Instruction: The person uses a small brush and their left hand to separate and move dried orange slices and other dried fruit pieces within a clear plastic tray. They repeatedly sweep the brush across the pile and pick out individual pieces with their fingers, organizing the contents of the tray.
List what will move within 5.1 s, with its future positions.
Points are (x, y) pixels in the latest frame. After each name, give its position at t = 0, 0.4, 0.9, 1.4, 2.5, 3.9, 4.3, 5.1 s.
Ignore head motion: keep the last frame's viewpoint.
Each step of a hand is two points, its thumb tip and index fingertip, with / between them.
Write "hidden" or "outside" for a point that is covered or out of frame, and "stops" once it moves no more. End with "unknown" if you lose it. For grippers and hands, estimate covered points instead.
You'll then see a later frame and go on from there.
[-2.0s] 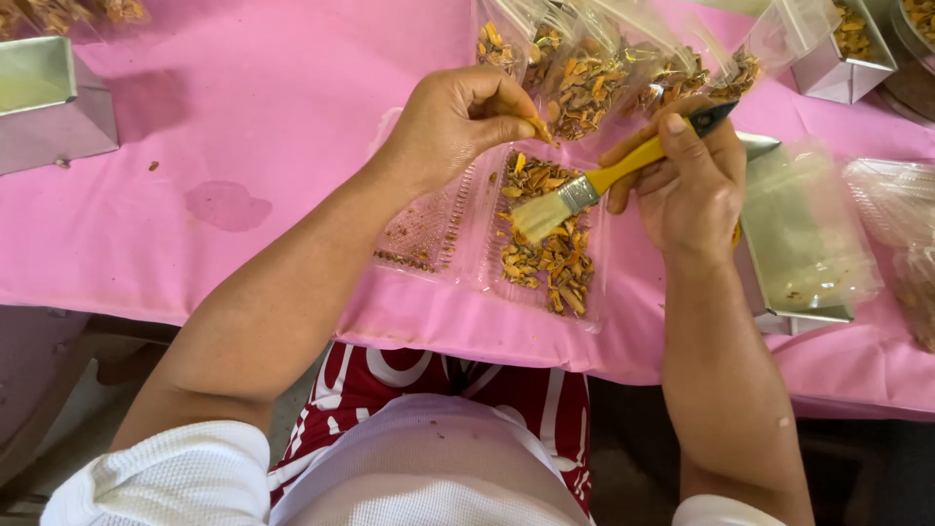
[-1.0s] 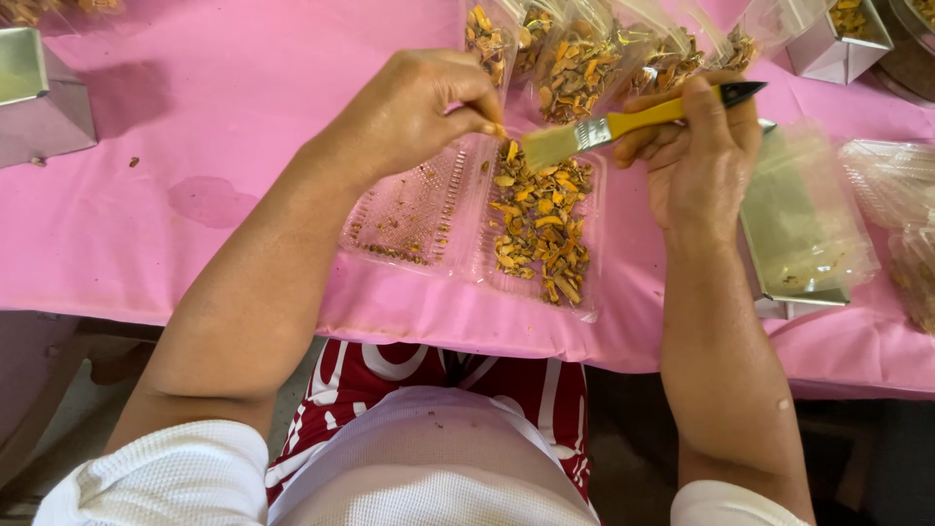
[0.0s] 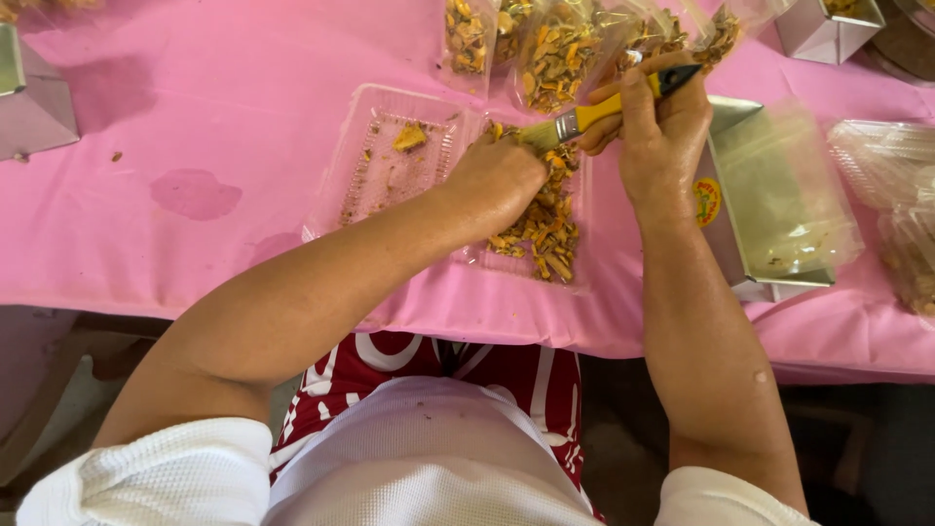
yellow-handled paintbrush: (605, 110) (606, 108) (608, 108) (641, 93) (610, 118) (627, 124) (658, 74) (642, 111)
curved dried orange strip: hidden hidden hidden (520, 135) (496, 112) (502, 102) (504, 115) (423, 138)
left hand: (512, 185)/(514, 200) (530, 188)/(532, 204) (516, 177)/(517, 165) (514, 158)/(509, 143) (499, 132)/(501, 131) (509, 106)/(510, 99) (504, 118)/(509, 109) (434, 118)/(443, 128)
right hand: (633, 69)/(635, 79) (634, 68)/(635, 74) (639, 67)/(642, 74) (708, 59)/(698, 56) (675, 93)/(654, 92) (685, 68)/(677, 77) (742, 59)/(720, 55) (691, 63)/(690, 68)

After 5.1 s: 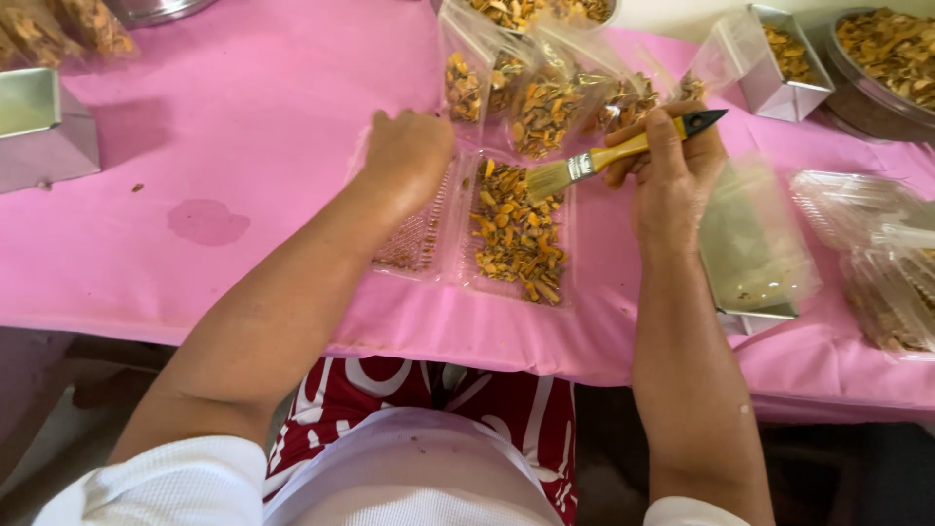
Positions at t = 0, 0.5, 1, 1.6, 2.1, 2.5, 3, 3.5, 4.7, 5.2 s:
yellow-handled paintbrush: (619, 152) (630, 147) (637, 144) (631, 145) (611, 140) (594, 142) (607, 151) (599, 152) (587, 153) (601, 139)
curved dried orange strip: (418, 173) (379, 184) stops
bright dried orange slice: hidden hidden hidden hidden hidden hidden hidden hidden (486, 160) (498, 143)
left hand: (434, 153)/(442, 163) (531, 171)/(523, 183) (516, 168)/(520, 182) (500, 162)/(508, 170) (482, 192)/(487, 187) (490, 162)/(496, 157) (434, 148)/(430, 191) (520, 178)/(522, 206) (492, 175)/(485, 135) (490, 152)/(490, 132)
right hand: (660, 112)/(660, 116) (668, 109)/(660, 116) (678, 105)/(671, 111) (667, 109)/(663, 113) (654, 109)/(651, 112) (634, 108)/(629, 112) (637, 111)/(635, 121) (626, 114)/(631, 121) (620, 126)/(614, 125) (652, 107)/(646, 111)

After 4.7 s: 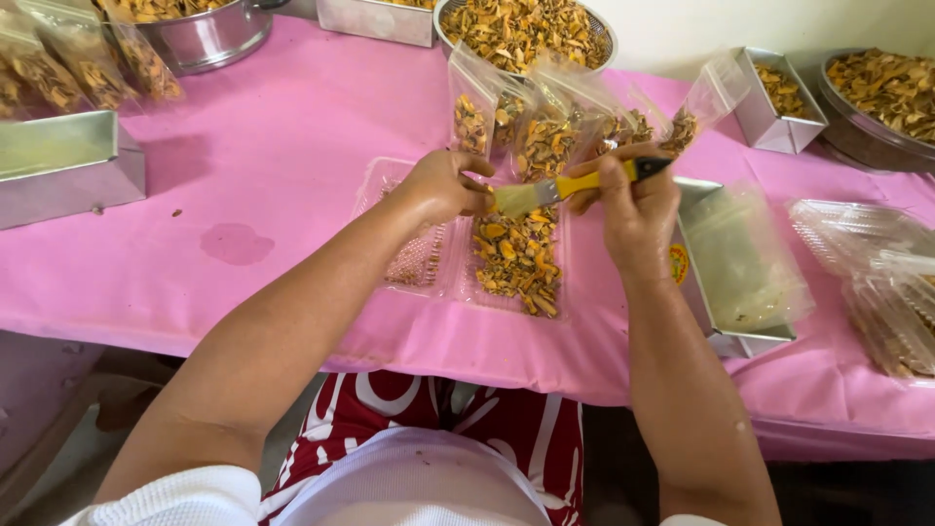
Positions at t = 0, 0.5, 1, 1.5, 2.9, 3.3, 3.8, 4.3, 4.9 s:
yellow-handled paintbrush: (579, 184) (593, 172) (606, 178) (604, 180) (625, 172) (609, 186) (609, 187) (608, 187) (587, 199)
bright dried orange slice: (489, 191) (499, 176) (478, 185) (413, 238) stops
small dried orange piece: hidden hidden hidden hidden (512, 196) (468, 176) hidden hidden hidden
left hand: (495, 204)/(489, 169) (493, 184)/(494, 166) (471, 187)/(476, 178) (481, 233)/(489, 237) (520, 201)/(521, 189) (465, 174)/(462, 161) (483, 244)/(481, 251) (467, 237)/(503, 238) (506, 208)/(504, 201)
right hand: (606, 160)/(602, 159) (638, 143)/(633, 146) (636, 141)/(635, 152) (632, 143)/(630, 154) (658, 146)/(655, 155) (636, 151)/(634, 161) (634, 152)/(634, 163) (634, 153)/(635, 163) (607, 164)/(607, 170)

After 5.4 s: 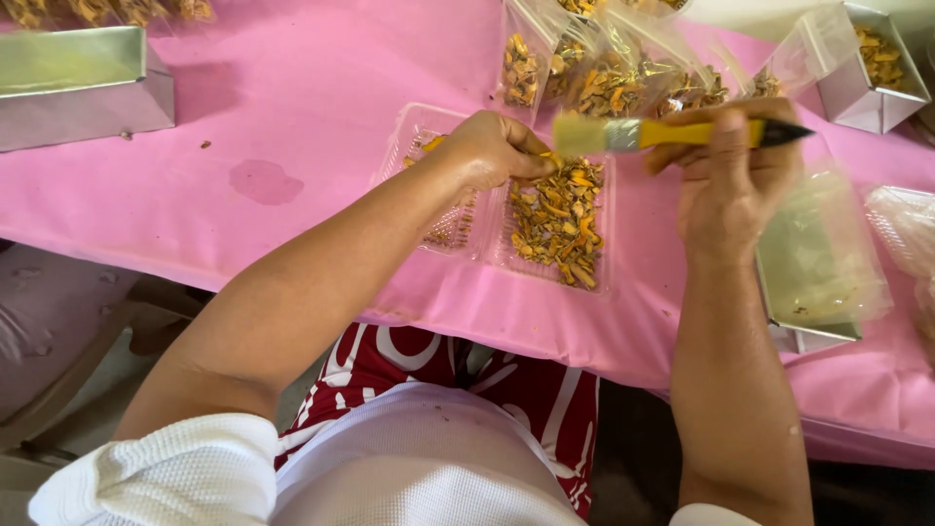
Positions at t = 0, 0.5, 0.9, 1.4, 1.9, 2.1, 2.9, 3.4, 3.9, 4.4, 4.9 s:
yellow-handled paintbrush: (673, 133) (646, 152) (669, 146) (676, 145) (680, 139) (659, 159) (657, 145) (664, 150) (657, 158) (649, 162) (671, 151)
flat dried orange slice: (551, 159) (533, 151) (492, 148) (441, 144) stops
brownish dried fruit piece: hidden hidden hidden hidden (555, 170) (550, 171) (547, 164) (554, 165) (559, 162) (558, 165) (467, 129)
left hand: (554, 171)/(549, 166) (528, 162)/(524, 155) (467, 143)/(462, 167) (567, 194)/(570, 199) (553, 183)/(560, 175) (555, 176)/(558, 159) (549, 168)/(544, 134) (550, 170)/(541, 139) (555, 160)/(545, 138) (555, 163)/(549, 144) (468, 119)/(480, 117)
right hand: (727, 116)/(719, 116) (668, 121)/(672, 128) (699, 113)/(701, 120) (711, 113)/(705, 119) (735, 106)/(724, 113) (696, 120)/(697, 129) (699, 111)/(693, 115) (711, 111)/(704, 116) (701, 116)/(705, 123) (687, 118)/(694, 122) (707, 112)/(704, 127)

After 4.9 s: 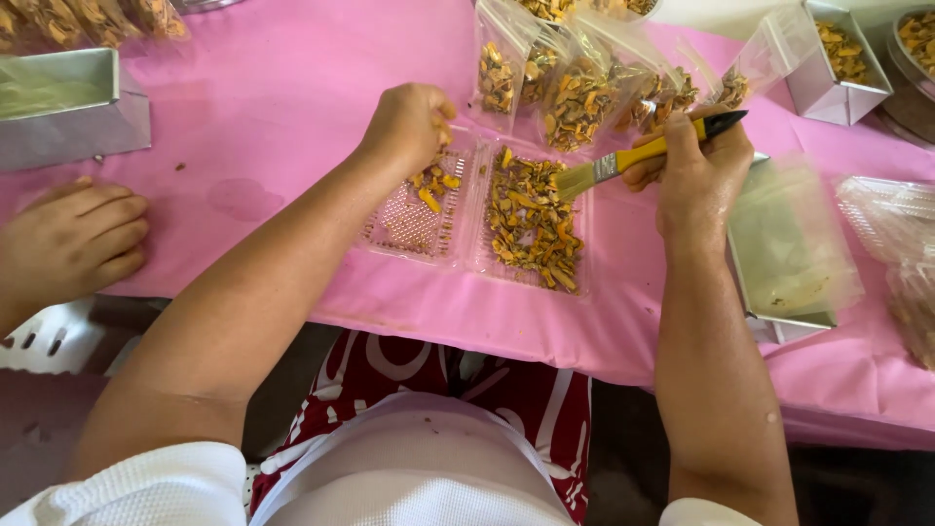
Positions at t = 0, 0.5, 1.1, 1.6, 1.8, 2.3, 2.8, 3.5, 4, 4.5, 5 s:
yellow-handled paintbrush: (643, 152) (647, 149) (644, 152) (639, 153) (640, 153) (622, 159) (609, 159) (607, 161) (618, 156) (625, 164) (631, 159)
long dried orange slice: hidden hidden hidden hidden hidden (508, 176) (508, 182) (508, 133) hidden hidden hidden
left hand: (444, 127)/(456, 126) (493, 209)/(503, 188) (511, 229)/(508, 239) (526, 212)/(517, 216) (542, 225)/(522, 214) (506, 207)/(511, 172) (504, 201)/(499, 154) (507, 161)/(494, 122) (418, 169)/(429, 148) (550, 178)/(543, 192) (564, 189)/(549, 201)
right hand: (674, 114)/(673, 127) (681, 113)/(681, 120) (682, 115)/(677, 122) (674, 115)/(672, 123) (680, 114)/(677, 121) (666, 121)/(661, 126) (637, 127)/(633, 134) (648, 122)/(648, 125) (655, 118)/(655, 122) (654, 128)/(657, 130) (665, 125)/(661, 128)

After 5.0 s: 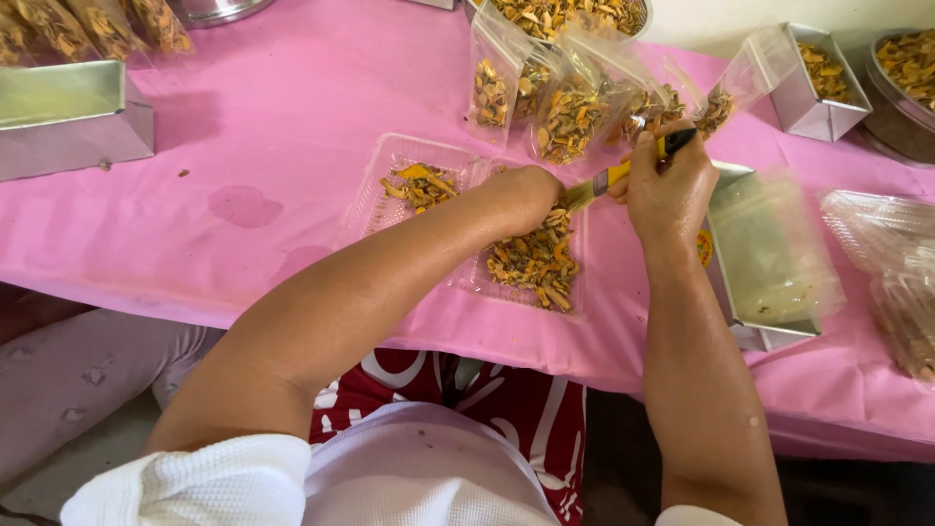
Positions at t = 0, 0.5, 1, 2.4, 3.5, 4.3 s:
yellow-handled paintbrush: (621, 171) (620, 170) (637, 153) (630, 164) stops
thin dried orange piece: hidden hidden hidden (530, 186) (479, 173) hidden
left hand: (557, 200)/(543, 212) (546, 215)/(546, 218) (527, 198)/(542, 202) (531, 195)/(529, 180) (486, 161)/(490, 145) (528, 242)/(521, 265)
right hand: (653, 138)/(649, 142) (649, 138)/(648, 141) (668, 120)/(665, 128) (666, 132)/(666, 133) (669, 124)/(665, 140) (662, 128)/(662, 138)

